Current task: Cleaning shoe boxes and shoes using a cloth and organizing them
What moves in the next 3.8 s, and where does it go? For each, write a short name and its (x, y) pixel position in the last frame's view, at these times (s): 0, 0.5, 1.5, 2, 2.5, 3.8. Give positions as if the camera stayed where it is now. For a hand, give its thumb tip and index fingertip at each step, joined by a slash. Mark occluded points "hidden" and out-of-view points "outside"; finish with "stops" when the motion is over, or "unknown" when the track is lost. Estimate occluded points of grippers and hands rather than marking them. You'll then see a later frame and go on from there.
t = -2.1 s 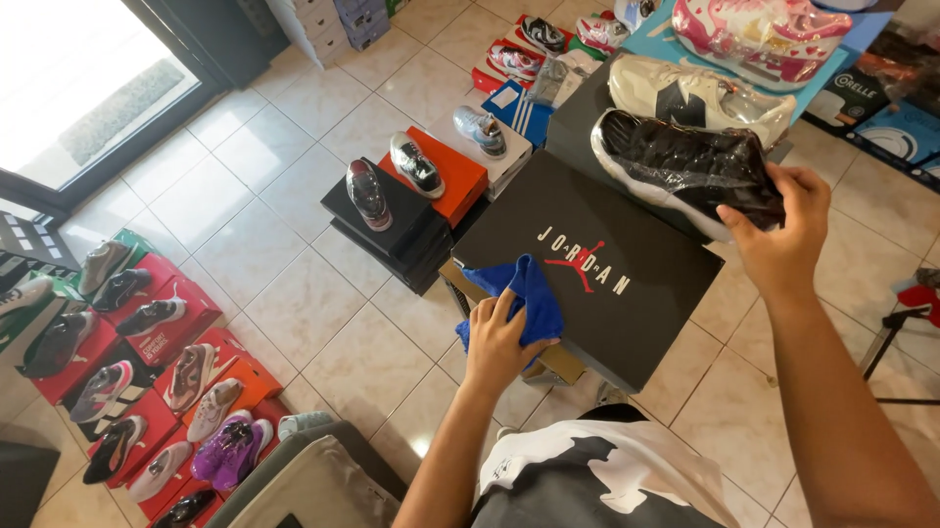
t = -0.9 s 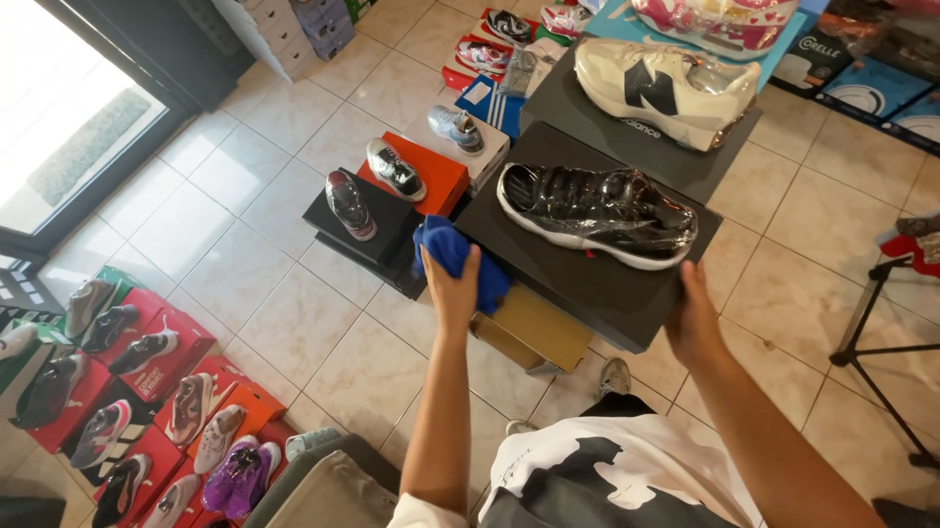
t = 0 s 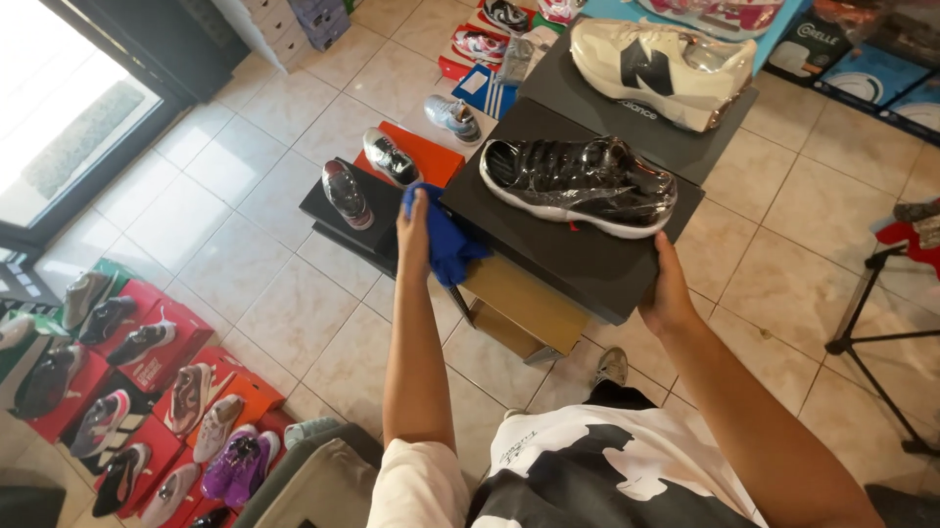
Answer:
blue cloth: (445, 239) (430, 262) (451, 260) (431, 257) (484, 354) (335, 232)
left hand: (426, 192)/(424, 189) (418, 235)/(419, 227) (450, 232)/(452, 231) (426, 246)/(414, 232) (483, 359)/(471, 339) (287, 268)/(296, 267)
right hand: (663, 226)/(645, 223) (661, 229)/(640, 230) (664, 233)/(645, 235) (720, 263)/(724, 244) (584, 401)/(552, 348) (342, 216)/(351, 216)

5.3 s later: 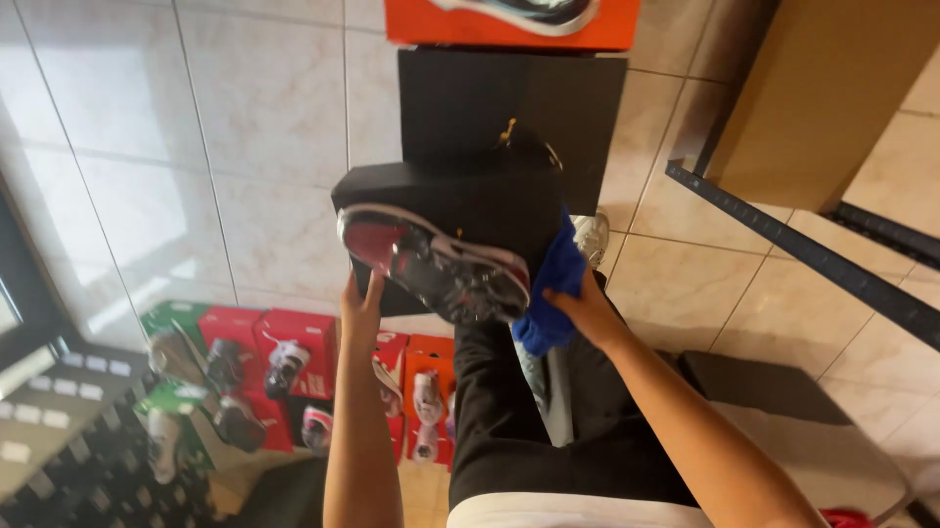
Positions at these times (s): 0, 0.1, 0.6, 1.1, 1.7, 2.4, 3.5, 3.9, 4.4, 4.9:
blue cloth: (552, 290) (545, 322) (518, 305) (535, 259) (597, 235) (609, 225) (374, 255) (421, 241) (612, 186) (575, 202)
red and black plastic-wrapped sneaker: (436, 265) (431, 306) (430, 301) (462, 254) (467, 276) stops
small black shoe box: (452, 227) (444, 260) (442, 270) (475, 236) (479, 253) stops
black shoe box with gold Jumpman logo: (511, 120) (511, 120) (511, 120) (511, 120) (511, 120) (502, 201) (364, 289) (407, 328) stops
left hand: (378, 269)/(378, 263) (378, 309)/(375, 301) (394, 301)/(389, 293) (432, 254)/(424, 245) (373, 188)/(388, 173) (431, 233)/(414, 204) (374, 325)/(367, 325) (376, 310)/(356, 321) (436, 202)/(419, 180) (426, 197)/(424, 201)
right hand: (539, 294)/(557, 250) (531, 325)/(546, 276) (503, 300)/(513, 280) (533, 252)/(532, 246) (571, 220)/(577, 210) (606, 229)/(601, 213) (387, 266)/(371, 240) (422, 246)/(419, 231) (612, 169)/(614, 163) (568, 189)/(565, 181)

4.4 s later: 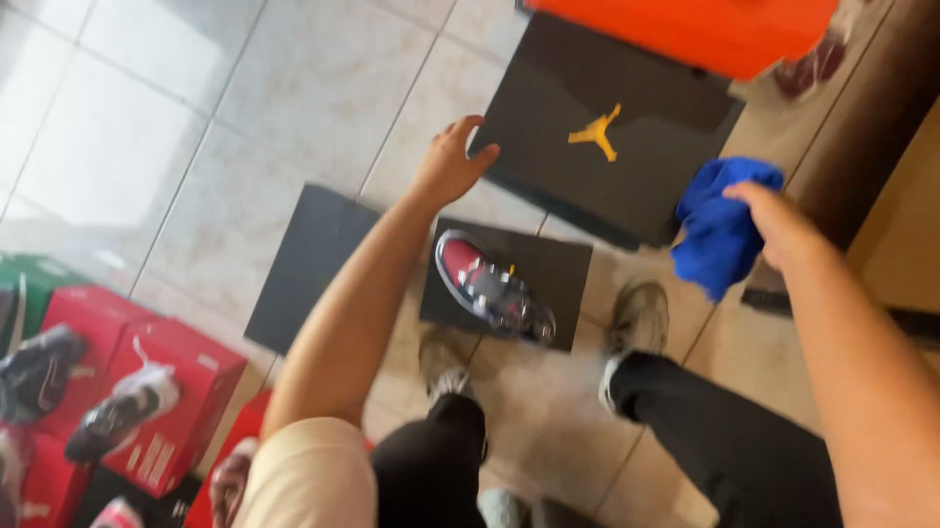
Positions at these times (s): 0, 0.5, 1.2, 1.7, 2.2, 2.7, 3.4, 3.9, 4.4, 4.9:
blue cloth: (720, 223) (666, 229) (384, 239) (619, 197) (636, 240) (712, 286) outside outside outside outside
black shoe box with gold Jumpman logo: (599, 132) (573, 152) (296, 293) stops
black shoe box with gold Jumpman logo: hidden hidden (578, 157) (578, 157) (572, 163) (553, 206) outside outside outside outside
left hand: (489, 156)/(476, 125) (474, 152)/(462, 177) (256, 377)/(278, 383) (357, 261)/(341, 239) (508, 153)/(488, 162) (439, 240)/(414, 269) outside outside outside outside
right hand: (730, 190)/(724, 197) (666, 200)/(655, 201) (357, 243)/(373, 218) (609, 181)/(629, 171) (630, 194)/(632, 214) (690, 257)/(683, 243) outside outside outside outside

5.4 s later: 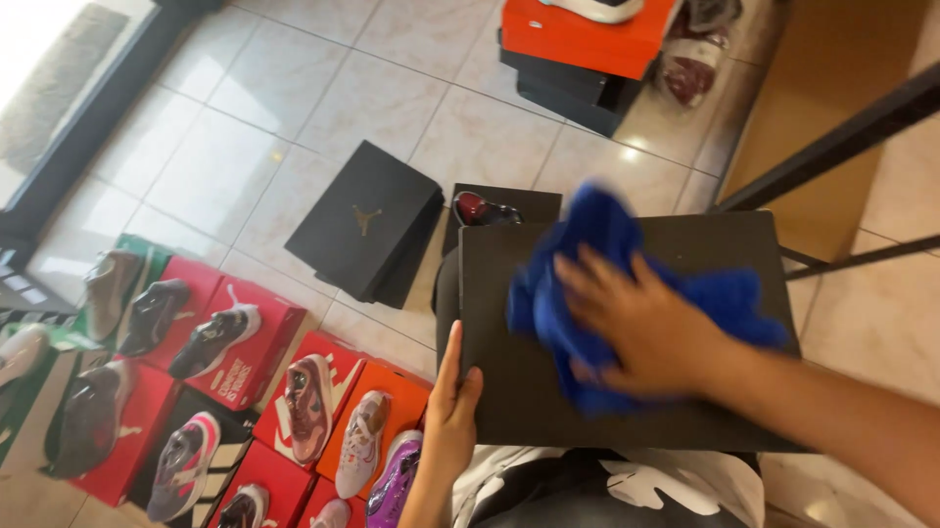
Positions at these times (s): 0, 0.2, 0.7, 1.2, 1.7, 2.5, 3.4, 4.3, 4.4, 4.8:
blue cloth: (617, 301) (722, 327) (741, 355) (807, 392) (693, 378) (461, 229) (423, 218) (760, 37) (744, 17) (778, 59)
black shoe box with gold Jumpman logo: (620, 330) (626, 337) (615, 332) (612, 323) (642, 322) (605, 330) (629, 304) (614, 253) stops
left hand: (480, 377)/(463, 329) (481, 379)/(464, 330) (476, 373)/(466, 324) (467, 368)/(451, 321) (512, 378)/(485, 328) (447, 297)/(436, 253) (420, 303)/(396, 276) (764, 149)/(808, 98) (742, 110)/(766, 59) (750, 158)/(783, 123)
right hand: (584, 371)/(567, 301) (708, 367)/(672, 293) (728, 398)/(720, 316) (789, 314)/(788, 283) (691, 495)/(693, 351) (715, 342)/(723, 281) (783, 169)/(771, 170) (737, 202)/(752, 169) (740, 203)/(756, 167) (746, 207)/(763, 169)

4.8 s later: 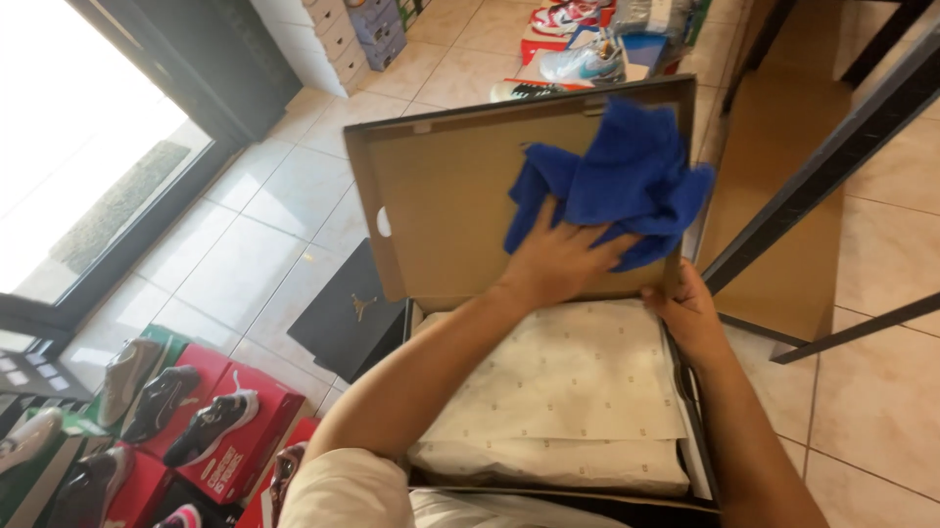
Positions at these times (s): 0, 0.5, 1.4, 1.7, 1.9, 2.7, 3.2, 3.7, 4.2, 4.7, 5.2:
blue cloth: (614, 183) (591, 186) (582, 230) (611, 183) (544, 262) (257, 414) (260, 469) (447, 407) (393, 344) (331, 419) (584, 405)
black shoe box with gold Jumpman logo: (543, 334) (537, 334) (533, 332) (534, 337) (539, 336) (533, 346) (527, 395) (527, 404) (541, 393) (532, 397) (543, 386)
left hand: (613, 255)/(630, 228) (595, 252)/(615, 218) (585, 237)/(580, 218) (619, 234)/(625, 208) (542, 272)/(548, 258) (229, 390)/(240, 385) (259, 466)/(225, 405) (452, 458)/(455, 404) (389, 398)/(403, 394) (414, 491)/(415, 465) (434, 384)/(427, 342)
right hand: (642, 295)/(650, 263) (641, 295)/(648, 268) (648, 299)/(648, 284) (641, 299)/(651, 271) (643, 297)/(655, 264) (687, 311)/(657, 259) (656, 362)/(632, 324) (610, 402)/(599, 338) (593, 416)/(583, 356) (604, 413)/(607, 348) (574, 489)/(555, 421)

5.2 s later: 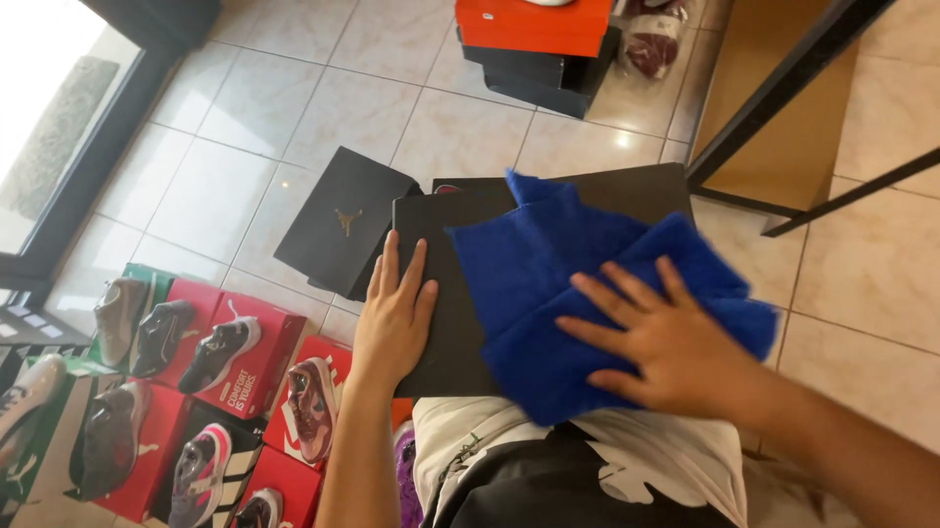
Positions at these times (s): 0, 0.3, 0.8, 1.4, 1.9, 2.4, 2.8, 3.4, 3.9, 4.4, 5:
blue cloth: (595, 293) (652, 218) (701, 355) (738, 324) (798, 220) (779, 117) (793, 164) (802, 186) (824, 219) (780, 207) (787, 190)
black shoe box with gold Jumpman logo: (551, 279) (550, 283) (534, 290) (556, 267) (584, 76) (669, 24) (740, 43) (780, 83) (805, 60) (811, 104) (815, 101)
left hand: (437, 288)/(424, 246) (440, 284)/(428, 244) (402, 322)/(410, 299) (420, 322)/(419, 274) (473, 98)/(477, 100) (576, 29)/(575, 15) (666, 20)/(648, 2) (703, 76)/(686, 66) (728, 82)/(712, 68) (746, 81)/(723, 73) (732, 103)/(713, 99)
right hand: (588, 374)/(566, 312) (666, 234)/(679, 178) (716, 378)/(700, 333) (750, 347)/(746, 297) (860, 209)/(836, 207) (836, 58)/(798, 86) (874, 106)/(846, 122) (854, 133)/(840, 174) (823, 178)/(818, 208) (847, 164)/(819, 182) (852, 139)/(821, 171)

